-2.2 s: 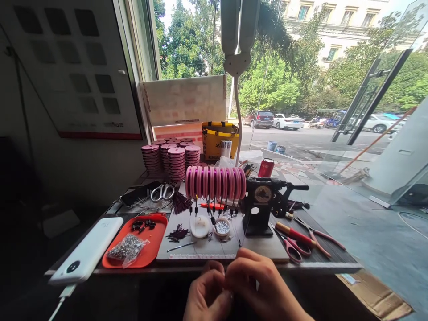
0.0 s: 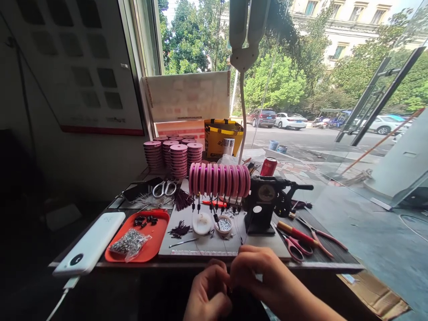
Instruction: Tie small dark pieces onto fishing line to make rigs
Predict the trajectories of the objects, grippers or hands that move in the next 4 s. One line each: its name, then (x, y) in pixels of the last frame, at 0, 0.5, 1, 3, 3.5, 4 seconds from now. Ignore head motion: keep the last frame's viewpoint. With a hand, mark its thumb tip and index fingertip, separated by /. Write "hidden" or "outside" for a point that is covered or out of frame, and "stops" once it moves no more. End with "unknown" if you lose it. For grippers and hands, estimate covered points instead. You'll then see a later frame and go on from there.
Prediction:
thin fishing line rig: (229, 287) (231, 279) (234, 282) (213, 298) (201, 253) (216, 265)
left hand: (225, 302)/(226, 296) (236, 283)/(231, 289) unknown
right hand: (232, 275)/(234, 291) (234, 278)/(237, 286) (235, 291)/(237, 298) (214, 279)/(207, 286) unknown

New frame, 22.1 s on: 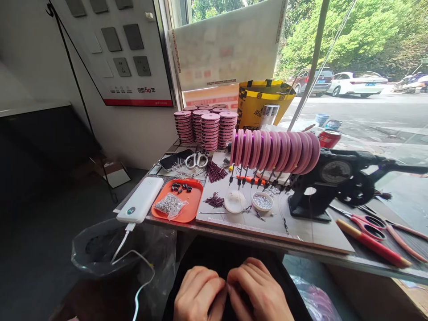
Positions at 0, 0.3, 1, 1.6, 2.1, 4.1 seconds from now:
thin fishing line rig: (227, 284) (225, 283) (228, 281) (229, 281) (227, 282) (228, 271)
small dark rig piece: (225, 284) (224, 283) (226, 283) (226, 283) (226, 283) (226, 274)
right hand: (237, 279)/(231, 291) (233, 278)/(227, 284) (233, 275)/(229, 276) (237, 273)/(235, 285) (235, 274)/(233, 286) (230, 268)/(226, 275)

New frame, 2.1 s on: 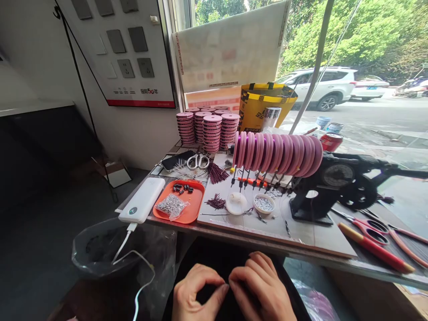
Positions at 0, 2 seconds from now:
thin fishing line rig: (229, 284) (230, 273)
small dark rig piece: (227, 284) (228, 275)
right hand: (237, 276)/(235, 288) (233, 269)/(229, 276)

